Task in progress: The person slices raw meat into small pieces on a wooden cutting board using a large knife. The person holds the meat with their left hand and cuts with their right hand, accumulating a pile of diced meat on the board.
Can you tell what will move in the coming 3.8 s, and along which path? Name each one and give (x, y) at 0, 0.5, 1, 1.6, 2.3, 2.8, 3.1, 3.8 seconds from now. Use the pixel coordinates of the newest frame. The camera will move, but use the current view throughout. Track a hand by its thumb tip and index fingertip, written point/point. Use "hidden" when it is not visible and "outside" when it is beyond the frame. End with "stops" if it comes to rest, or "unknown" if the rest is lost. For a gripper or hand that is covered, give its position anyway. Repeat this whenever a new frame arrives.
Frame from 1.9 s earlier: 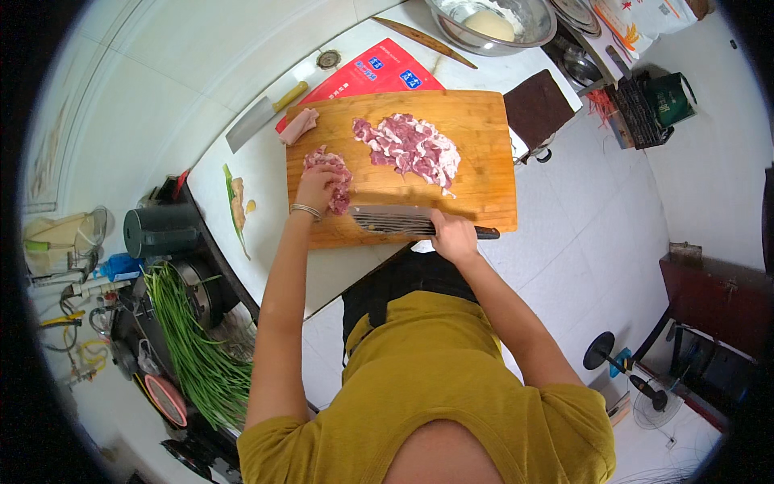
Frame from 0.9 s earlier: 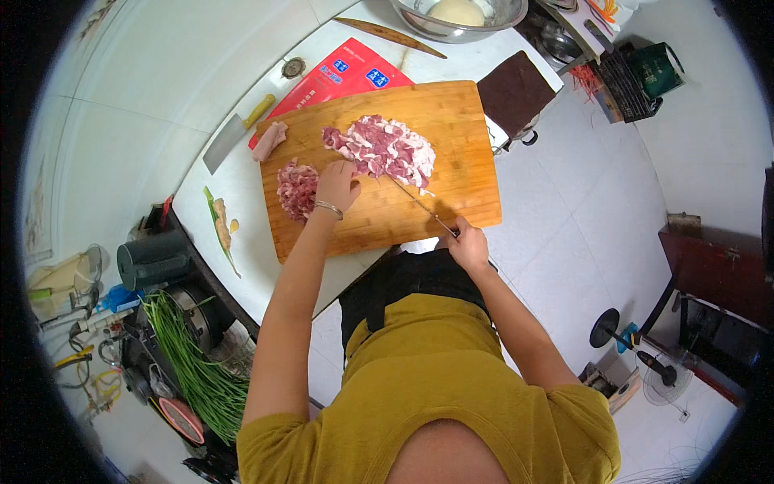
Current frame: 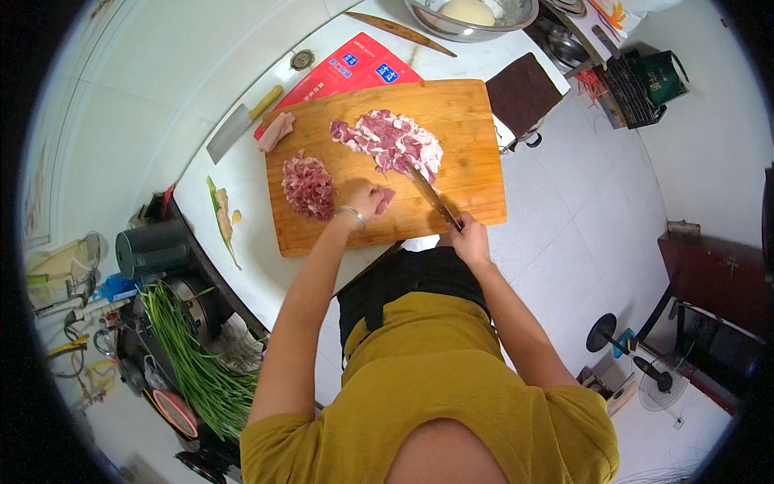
ridged cleaver with black handle: (440, 203) (405, 210) (401, 204) (398, 204) (383, 193) (380, 193) (405, 213) (381, 199)
left hand: (381, 194)/(375, 197) (383, 211)/(389, 198) stops
right hand: (450, 225)/(457, 225) (424, 223)/(431, 220) (424, 219)/(426, 214) (422, 219)/(425, 216) (407, 206)/(411, 205) (403, 212)/(406, 208) (428, 229)/(431, 225) (404, 216)/(407, 211)

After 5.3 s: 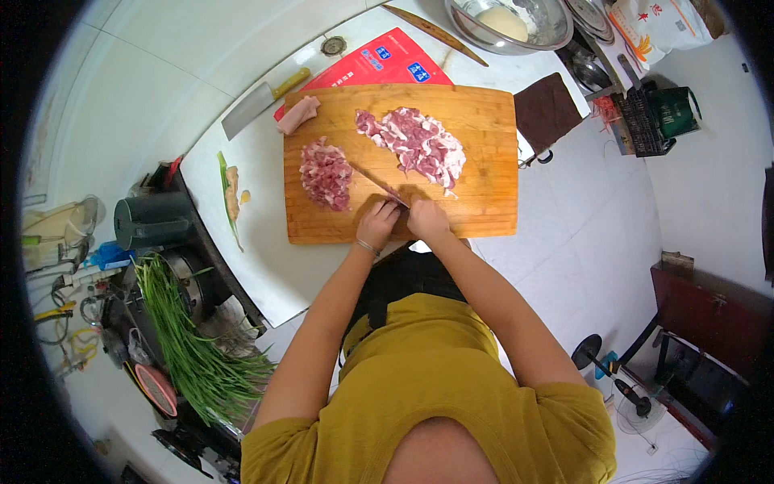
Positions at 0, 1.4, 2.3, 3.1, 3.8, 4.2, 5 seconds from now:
ridged cleaver with black handle: (393, 195) (410, 214) (404, 203) (402, 187) (412, 217) (394, 193) (409, 221)
right hand: (415, 213)/(418, 209) (432, 235)/(434, 230) (428, 224)/(431, 220) (419, 214)/(422, 209) (432, 238)/(434, 232) (413, 220)/(417, 213) (430, 240)/(434, 234)

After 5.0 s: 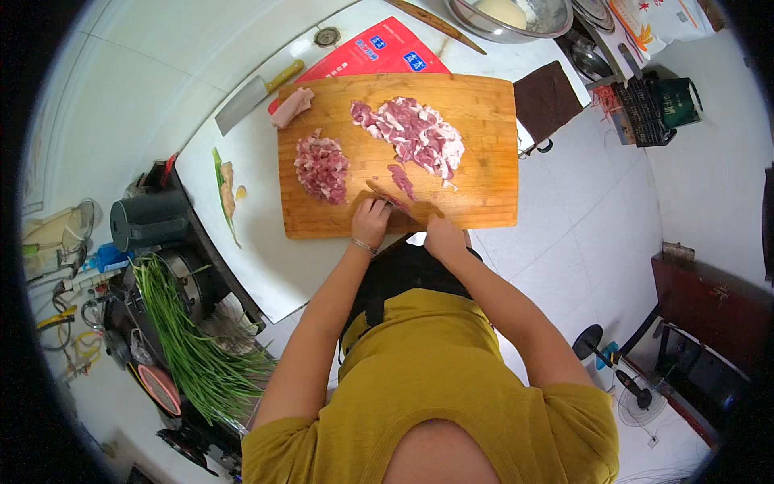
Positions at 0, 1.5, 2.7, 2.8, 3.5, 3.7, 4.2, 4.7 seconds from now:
ridged cleaver with black handle: (408, 213) (446, 176) (411, 205) (408, 203) (391, 189) (410, 203) stops
lean slice of raw pork: (393, 202) (418, 190) (399, 194) stops
left hand: (386, 214)/(388, 207) (423, 202)/(421, 193) (394, 205)/(398, 197) stops
right hand: (429, 232)/(433, 226) (455, 205)/(460, 197) (429, 226)/(434, 224) (427, 225)/(430, 220) (413, 212)/(416, 208) (430, 230)/(434, 225) (422, 226)/(426, 224) (424, 228)/(426, 225)

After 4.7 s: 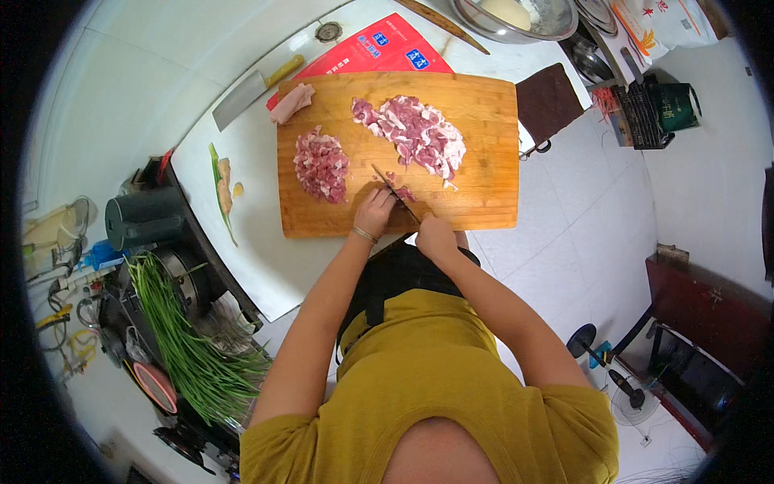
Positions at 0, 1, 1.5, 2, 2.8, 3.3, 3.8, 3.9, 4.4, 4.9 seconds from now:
ridged cleaver with black handle: (404, 203) (400, 200) (394, 192) (392, 188) (386, 169) (405, 195) (402, 198) (400, 198) (430, 183) (398, 179)
lean slice of raw pork: (393, 192) (389, 197) (389, 190) (391, 188) (394, 186) (389, 186) (385, 189) (385, 189) (405, 189) (341, 189)
left hand: (390, 205)/(394, 198) (382, 209)/(384, 202) (383, 205)/(385, 197) (386, 205)/(389, 195) (383, 212)/(390, 202) (390, 200)/(388, 193) (368, 205)/(364, 198) (376, 209)/(372, 197) (405, 202)/(409, 194) (335, 186)/(336, 174)
right hand: (423, 228)/(425, 225) (420, 223)/(425, 217) (416, 219)/(420, 212) (412, 216)/(416, 210) (403, 194)/(408, 189) (423, 219)/(429, 217) (424, 223)/(428, 219) (425, 224)/(428, 219) (442, 213)/(447, 206) (396, 206)/(393, 208)

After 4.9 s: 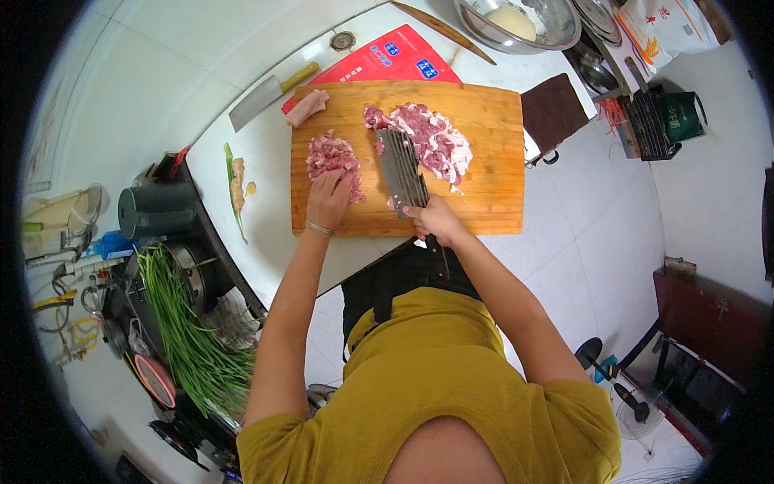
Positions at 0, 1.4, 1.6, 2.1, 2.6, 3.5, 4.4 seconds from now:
ridged cleaver with black handle: (406, 183) (471, 184) (473, 191) (472, 191) (447, 197) (420, 206) (426, 212)
fatty slice of raw pork: hidden (408, 156) (407, 157) (403, 172) (398, 203) (406, 196) (412, 202)
left hand: (346, 188)/(347, 176) (408, 163)/(419, 150) (405, 164)/(408, 159) (405, 167)/(402, 165) (393, 205)/(392, 196) (405, 212)/(409, 201) (402, 211)/(407, 200)
right hand: (404, 208)/(401, 210) (461, 209)/(463, 215) (465, 216)/(466, 220) (462, 216)/(464, 219) (451, 224)/(456, 222) (444, 223)/(446, 220) (449, 232)/(451, 228)

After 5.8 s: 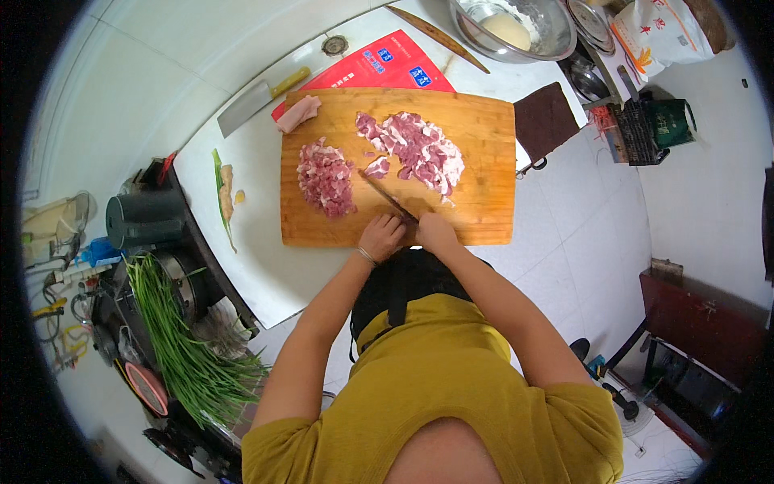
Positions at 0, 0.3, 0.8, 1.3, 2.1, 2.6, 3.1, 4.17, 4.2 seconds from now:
ridged cleaver with black handle: (398, 206) (404, 194) (391, 199) (388, 197) (392, 201) (398, 190) (396, 185) (441, 195) (441, 197)
fatty slice of raw pork: (403, 220) (393, 218) (397, 207) (388, 201) (389, 201) (343, 187) (345, 192) hidden hidden
small marbled slice of raw pork: (377, 167) (377, 167) (377, 167) (377, 167) (377, 167) hidden hidden (408, 204) (408, 204)
left hand: (399, 234)/(402, 225) (391, 231)/(392, 218) (397, 227)/(400, 218) (388, 221)/(391, 212) (391, 222)/(394, 215) (352, 190)/(347, 185) (339, 179)/(344, 174) (409, 206)/(402, 197) (410, 207)/(402, 198)
right hand: (421, 228)/(424, 224) (418, 217)/(426, 215) (416, 223)/(416, 216) (412, 222)/(414, 216) (418, 227)/(421, 222) (409, 219)/(415, 215) (400, 216)/(410, 211) (445, 225)/(451, 225) (445, 225)/(451, 224)

